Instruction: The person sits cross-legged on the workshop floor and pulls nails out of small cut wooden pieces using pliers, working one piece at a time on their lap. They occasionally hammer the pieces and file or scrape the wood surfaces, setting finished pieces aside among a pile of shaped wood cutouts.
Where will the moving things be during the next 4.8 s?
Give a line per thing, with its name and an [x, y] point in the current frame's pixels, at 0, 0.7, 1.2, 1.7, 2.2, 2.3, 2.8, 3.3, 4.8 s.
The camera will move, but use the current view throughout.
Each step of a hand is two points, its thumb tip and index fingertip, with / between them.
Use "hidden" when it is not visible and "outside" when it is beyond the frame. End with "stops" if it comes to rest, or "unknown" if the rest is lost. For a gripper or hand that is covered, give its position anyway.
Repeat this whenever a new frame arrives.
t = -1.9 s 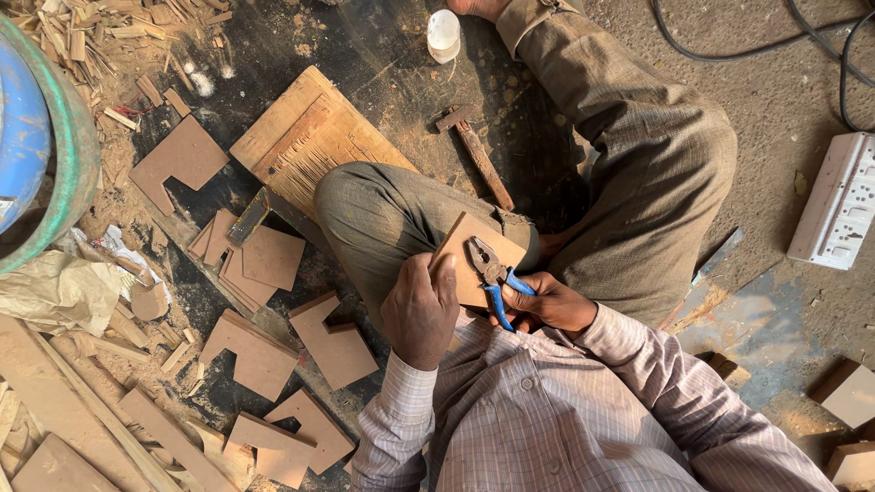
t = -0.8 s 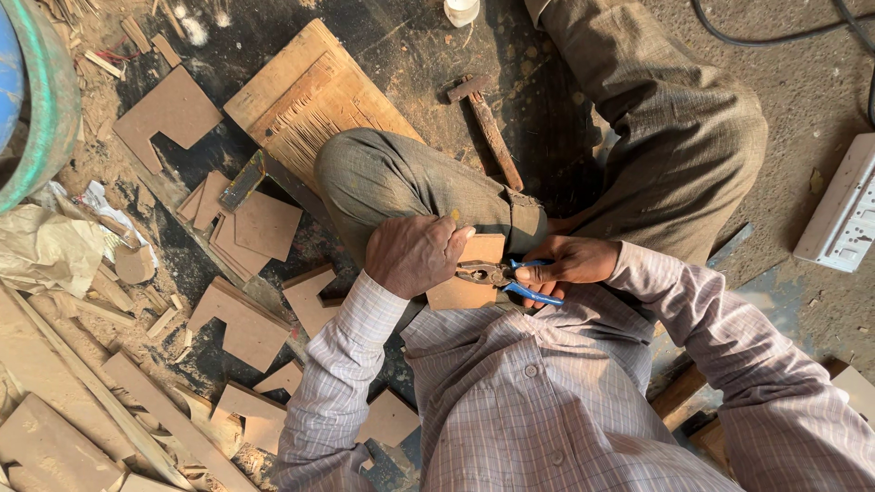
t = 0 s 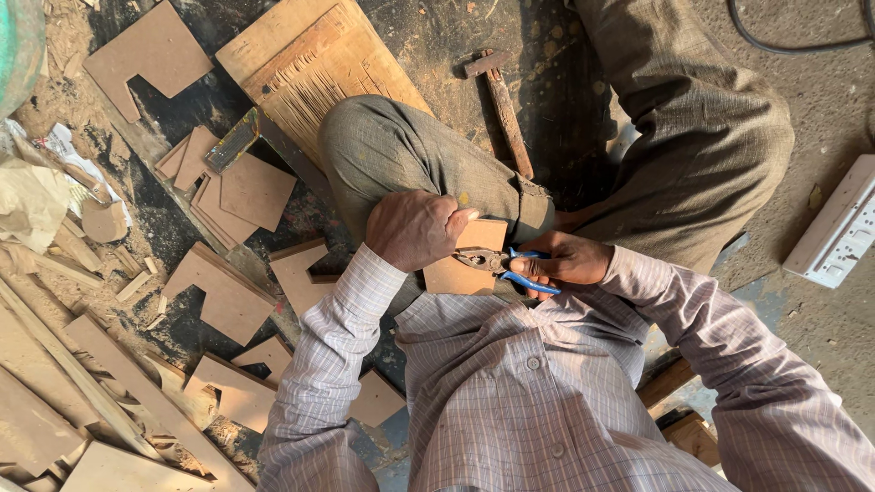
blue-handled pliers: [502, 265] [503, 267] [501, 257] [502, 253] [503, 237] [503, 225] [512, 180] [534, 177] [567, 193]
notched wooden piece with nails: [459, 256] [452, 256] [445, 245] [447, 239] [450, 236] [454, 232] [480, 218] [503, 221] [511, 230]
left hand: [471, 210]/[439, 226] [469, 201]/[437, 222] [463, 196]/[431, 217] [474, 248]/[431, 215] [465, 229]/[433, 206] [466, 223]/[433, 203] [483, 205]/[444, 203] [505, 212]/[466, 206] [493, 184]/[476, 201]
right hand: [517, 264]/[524, 284] [520, 265]/[520, 286] [519, 263]/[511, 276] [515, 257]/[518, 271] [527, 228]/[517, 225] [539, 205]/[531, 210] [583, 113]/[547, 103] [606, 91]/[550, 87] [613, 114]/[580, 131]

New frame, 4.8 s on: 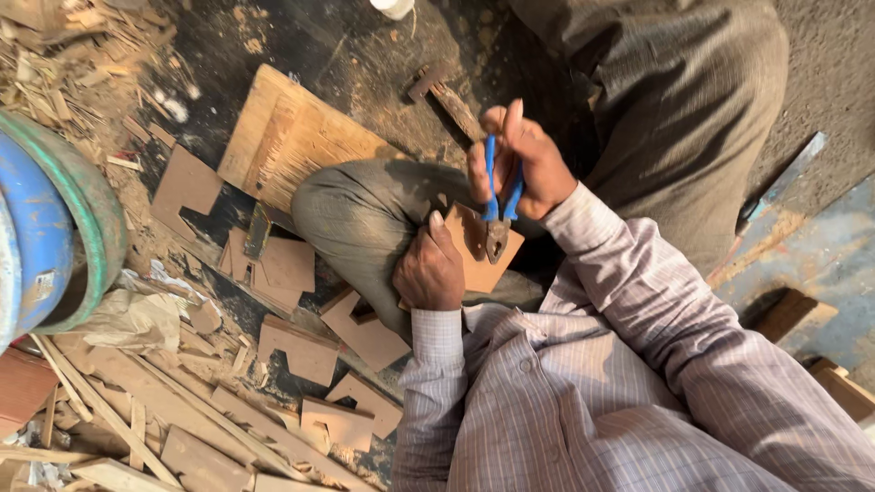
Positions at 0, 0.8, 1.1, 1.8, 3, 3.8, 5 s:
blue-handled pliers: [499, 212] [465, 210] [469, 216] [473, 214] [488, 207] [558, 187] [524, 116]
notched wooden piece with nails: [474, 253] [476, 258] [475, 257] [472, 256] [471, 256] [443, 269] [412, 282]
left hand: [438, 219]/[436, 235] [462, 233]/[442, 227] [465, 237]/[439, 225] [464, 237]/[433, 213] [465, 237]/[435, 214] [434, 265]/[420, 263] [412, 319]/[371, 286]
right hand: [515, 119]/[492, 145] [446, 98]/[416, 157] [421, 120]/[409, 170] [436, 133]/[417, 150] [502, 122]/[473, 132] [613, 115]/[575, 112] [470, 272]/[446, 243]

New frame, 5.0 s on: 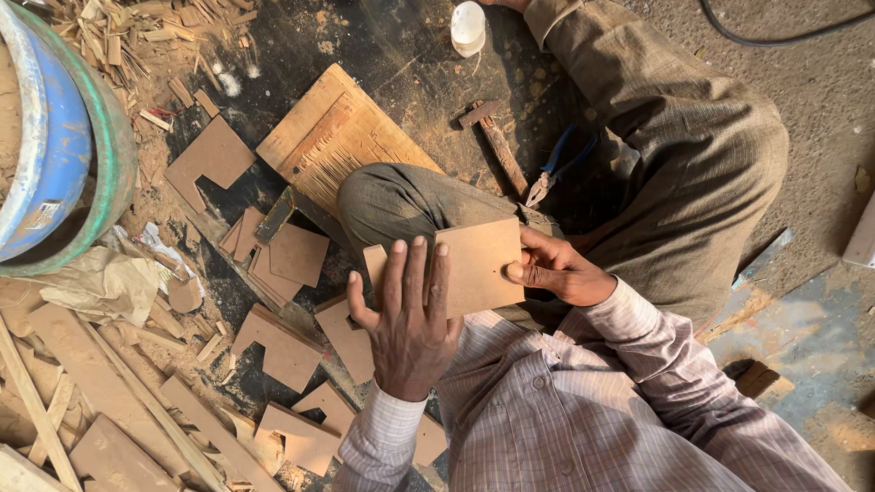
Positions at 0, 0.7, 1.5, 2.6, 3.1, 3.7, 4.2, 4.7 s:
notched wooden piece with nails: [462, 269] [445, 232] [389, 257] [392, 253] [389, 256] [386, 257] [324, 242] [371, 133]
wooden-handled hammer: [498, 146] [498, 146] [486, 118] [494, 223] [484, 237] [462, 250] [537, 174] [505, 139]
left hand: [451, 307]/[439, 256] [464, 285]/[415, 222] [426, 282]/[379, 261] [430, 270]/[377, 258] [430, 272]/[360, 267] [431, 275]/[364, 268] [374, 264]/[299, 255] [382, 161]/[365, 124]
right hand: [516, 270]/[493, 244] [507, 179]/[510, 163] [462, 157]/[467, 130] [492, 257]/[494, 216] [482, 267]/[484, 222] [463, 284]/[457, 239] [525, 215]/[543, 165] [499, 169]/[511, 117]

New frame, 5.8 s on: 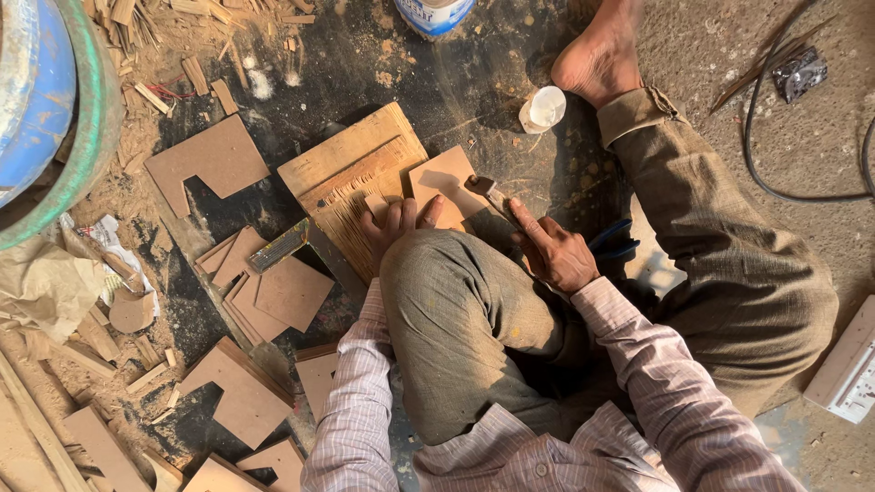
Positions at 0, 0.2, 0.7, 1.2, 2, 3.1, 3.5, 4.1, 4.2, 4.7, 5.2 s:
notched wooden piece with nails: [443, 190] [444, 188] [445, 188] [447, 187] [447, 191] [449, 193] [446, 192] [452, 197] [452, 196] [423, 187] [377, 269]
wooden-handled hammer: [503, 208] [499, 201] [493, 202] [506, 192] [503, 193] [505, 193] [493, 205] [499, 196] [503, 203] [537, 215] [531, 220]
left hand: [454, 216]/[446, 175] [467, 221]/[450, 175] [468, 219]/[450, 175] [463, 218]/[448, 179] [455, 199]/[451, 172] [467, 212]/[452, 178] [469, 219]/[453, 180] [465, 198]/[457, 177] [468, 206]/[457, 175] [440, 215]/[408, 169] [348, 333]/[380, 295]
right hand: [503, 232]/[502, 182] [502, 228]/[499, 179] [503, 228]/[494, 180] [508, 217]/[509, 166] [509, 223]/[506, 172] [507, 227]/[515, 172] [504, 244]/[500, 183] [512, 238]/[511, 177] [511, 233]/[516, 174] [544, 231]/[544, 199] [533, 267]/[549, 228]

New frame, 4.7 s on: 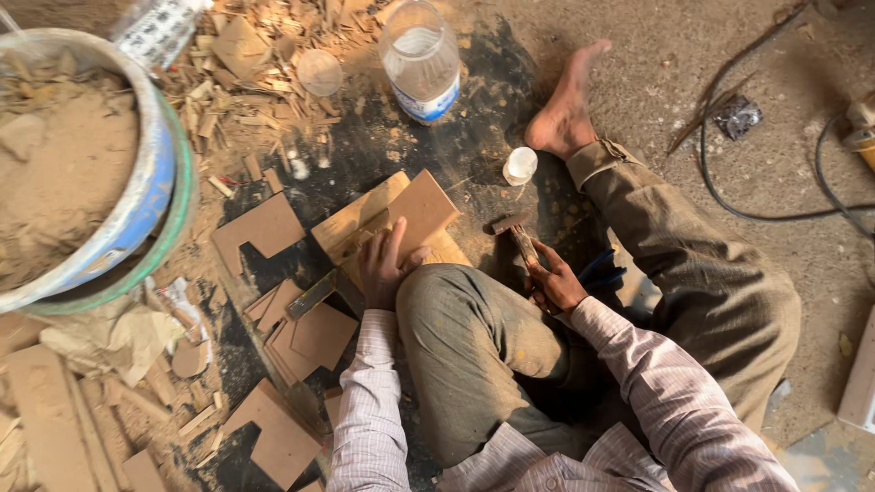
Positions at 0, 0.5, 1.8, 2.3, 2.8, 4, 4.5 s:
blue-handled pliers: [600, 273] [600, 273] [607, 272] [601, 262] [563, 331] [569, 389] [569, 391]
notched wooden piece with nails: [416, 217] [377, 262] [461, 341] [476, 350] [440, 370] [438, 365] [446, 370]
left hand: [430, 238]/[404, 206] [357, 306]/[381, 286] [448, 382]/[464, 358] [468, 384]/[475, 363] [415, 401]/[399, 360] [419, 372]/[383, 353] [425, 360]/[397, 367]
right hand: [516, 247]/[518, 227] [512, 278]/[525, 249] [607, 271]/[623, 267] [603, 257]/[615, 256] [616, 335]/[596, 312] [630, 436]/[614, 385] [594, 429]/[591, 413]

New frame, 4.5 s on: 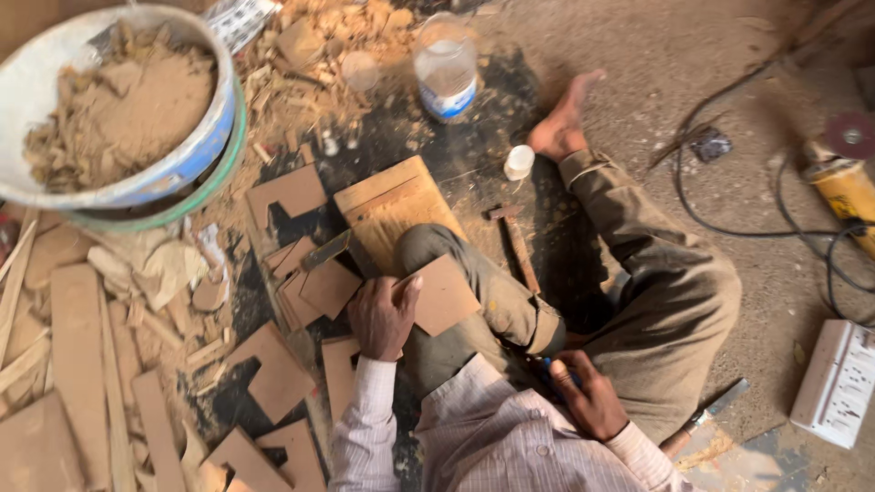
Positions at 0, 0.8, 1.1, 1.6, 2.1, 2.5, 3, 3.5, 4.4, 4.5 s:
blue-handled pliers: [543, 365] [480, 311] [478, 328] [475, 316] [480, 312] [484, 305] [477, 304] stops
left hand: [419, 282]/[394, 289] [428, 274]/[401, 279] [434, 269]/[406, 270] [442, 265]/[413, 267] stops
right hand: [556, 370]/[556, 363] [513, 309]/[496, 312] [492, 337]/[495, 343] [493, 327]/[492, 331] [496, 333]/[495, 333] [492, 328]/[501, 311] [487, 330]/[496, 298] [486, 327]/[489, 323] [493, 322]/[486, 326] [496, 322]/[487, 325]

